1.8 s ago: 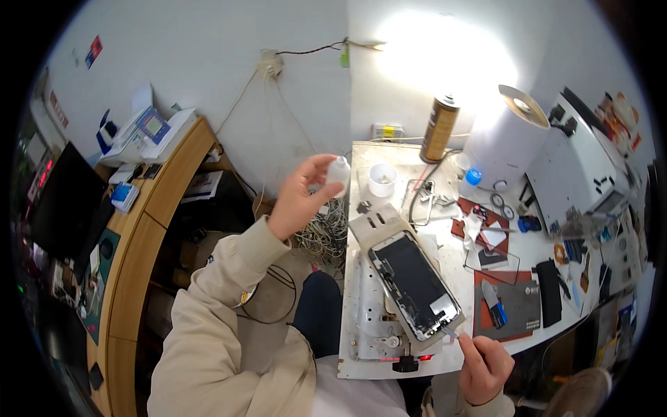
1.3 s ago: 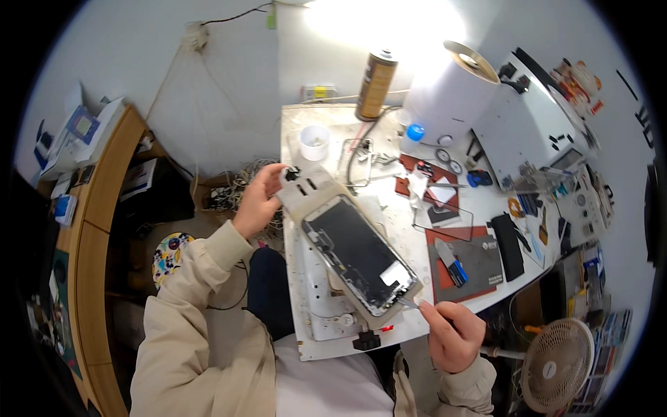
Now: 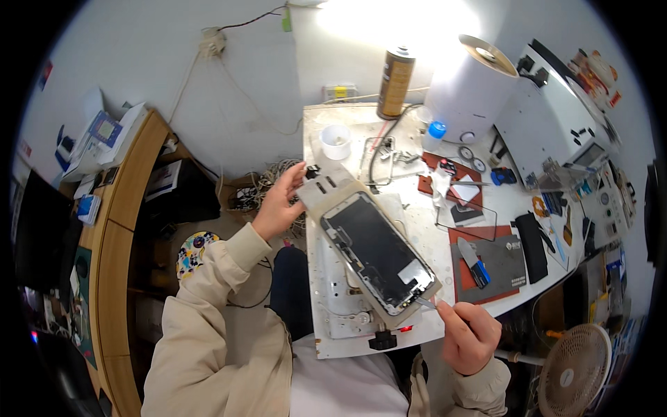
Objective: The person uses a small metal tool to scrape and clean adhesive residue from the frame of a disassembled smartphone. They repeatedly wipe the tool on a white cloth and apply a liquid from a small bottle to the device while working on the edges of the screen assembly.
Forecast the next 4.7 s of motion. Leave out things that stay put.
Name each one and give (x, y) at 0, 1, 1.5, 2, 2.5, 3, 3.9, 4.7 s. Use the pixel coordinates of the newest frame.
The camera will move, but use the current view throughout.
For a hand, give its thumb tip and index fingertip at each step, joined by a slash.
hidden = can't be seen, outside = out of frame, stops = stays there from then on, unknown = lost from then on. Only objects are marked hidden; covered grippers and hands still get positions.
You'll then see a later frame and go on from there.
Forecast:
left hand: (312, 201)/(305, 164) (369, 343)/(399, 283) (365, 346)/(397, 284) (364, 346)/(396, 283) (361, 340)/(394, 281) (364, 347)/(399, 283) stops

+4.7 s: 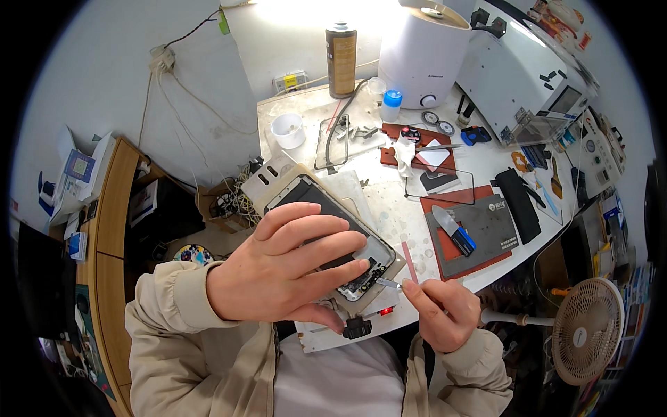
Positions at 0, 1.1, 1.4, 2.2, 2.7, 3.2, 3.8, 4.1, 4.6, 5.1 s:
left hand: (332, 337)/(361, 265) (337, 330)/(359, 265) (337, 330)/(361, 265) (338, 329)/(360, 266) (341, 316)/(359, 268) (362, 281)/(366, 268) (370, 271)/(366, 262) (372, 273)/(368, 263) (372, 272)/(368, 263) (365, 247)/(364, 240)

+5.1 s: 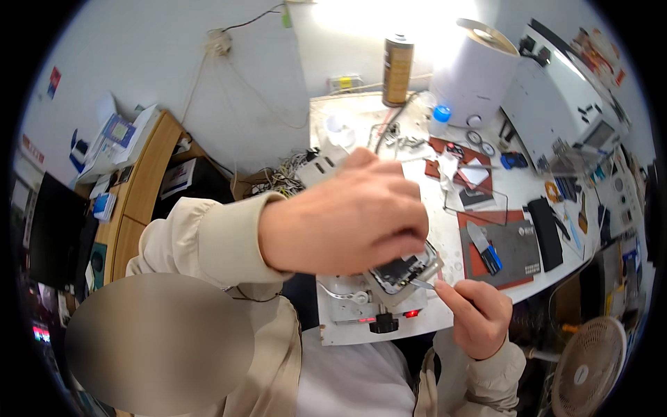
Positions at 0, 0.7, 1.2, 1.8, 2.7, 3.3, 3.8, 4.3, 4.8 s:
small translucent dropper bottle: hidden hidden (247, 192) (352, 274) (367, 276) (379, 282) (378, 281) (377, 280) (369, 275)
thin metal scraper knife: (432, 288) (451, 290) (435, 294) (425, 290) (423, 289) (421, 288) (418, 290) (415, 291) (412, 290)
left hand: (408, 245)/(407, 238) (323, 187)/(318, 146) (263, 213)/(246, 167) (328, 275)/(357, 252) (336, 269)/(370, 254) (336, 268)/(376, 256) unknown
right hand: (456, 306)/(438, 283) (469, 308)/(451, 286) (455, 311)/(439, 289) (451, 308)/(433, 287) (448, 306)/(430, 285) (446, 304)/(430, 285) (439, 307)/(426, 287) stops

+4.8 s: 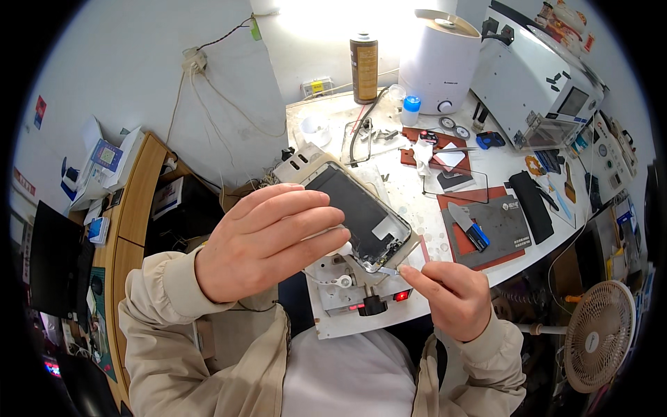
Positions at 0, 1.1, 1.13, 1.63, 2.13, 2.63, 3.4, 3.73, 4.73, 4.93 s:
small translucent dropper bottle: (341, 247) (329, 234) (329, 234) (325, 232) (323, 231) (270, 161) (298, 157) (292, 154) stops
thin metal scraper knife: (398, 272) (399, 274) (399, 274) (398, 276) (395, 277) (447, 288) (443, 283) (454, 254) hidden hidden
left hand: (311, 244)/(343, 231) (306, 230)/(334, 218) (305, 229)/(333, 216) (302, 225)/(331, 213) (302, 227)/(331, 212) (278, 179)/(273, 141) (304, 171)/(292, 148) (289, 234)/(285, 221) (326, 291)/(322, 275) (321, 288)/(319, 271)
right hand: (425, 289)/(404, 267) (431, 287)/(409, 269) (431, 287)/(408, 268) (429, 289)/(406, 270) (426, 288)/(406, 270) (453, 291)/(457, 276) (454, 295)/(458, 285) (468, 267)/(468, 259) (447, 239)/(440, 214) (424, 253)/(412, 220)

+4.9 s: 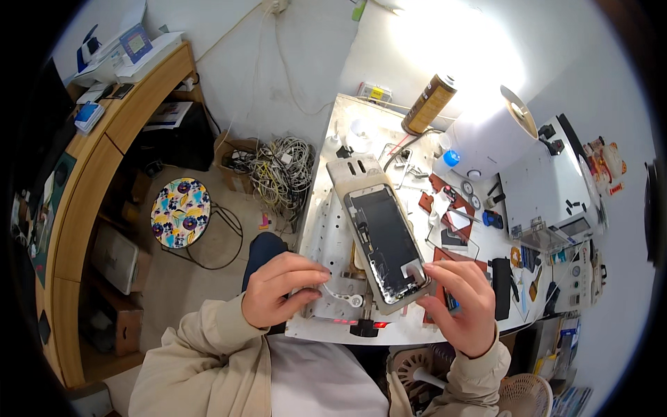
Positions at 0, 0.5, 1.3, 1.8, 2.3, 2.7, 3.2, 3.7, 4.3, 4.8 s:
thin metal scraper knife: hidden hidden hidden (444, 290) (444, 290) (444, 290) (444, 290) (431, 274) (431, 270) (433, 264)
beige rotating holder plate with knob: (379, 234) (379, 234) (379, 234) (379, 234) (379, 234) (364, 243) (380, 262) stops
silver locking lever: (342, 297) (342, 297) (342, 297) (343, 298) (346, 315) stops
left hand: (313, 290)/(323, 276) (292, 277)/(299, 264) (321, 139)/(332, 120) (314, 315)/(328, 289) (322, 153)/(339, 145) (263, 228)/(272, 219) (354, 360)/(340, 347) (337, 209)/(371, 203) (341, 230)/(358, 232) (345, 255)/(356, 249)
right hand: (423, 297)/(430, 268) (419, 301)/(421, 281) (427, 268)/(429, 258) (410, 345)/(409, 344) (357, 348)/(386, 347) (463, 315)/(465, 314) (455, 243)/(457, 239) (428, 285)/(429, 282) (429, 286)/(431, 282) (422, 284)/(424, 272)

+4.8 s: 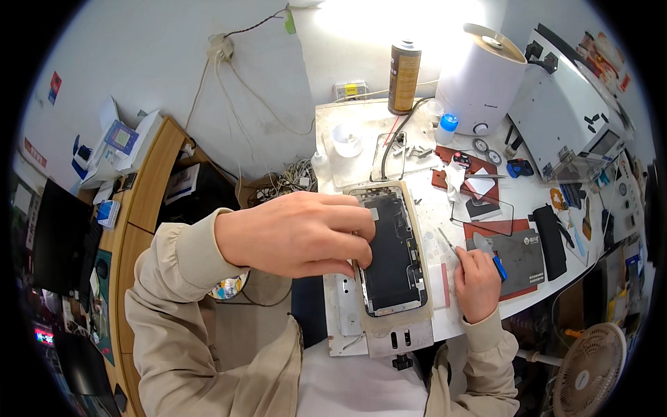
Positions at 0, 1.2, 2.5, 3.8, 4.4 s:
thin metal scraper knife: (453, 249) hidden (444, 291) (436, 284) (437, 284)
beige rotating holder plate with knob: (391, 267) (411, 257) (408, 237) stops
left hand: (347, 273)/(355, 264) (367, 285)/(373, 275) (385, 274)/(384, 272) (376, 269)/(388, 264) (375, 266)/(388, 263)
right hand: (461, 266)/(459, 253) (453, 327)/(475, 314) (445, 306)/(436, 273) (430, 306)/(428, 272) (430, 301)/(429, 270)

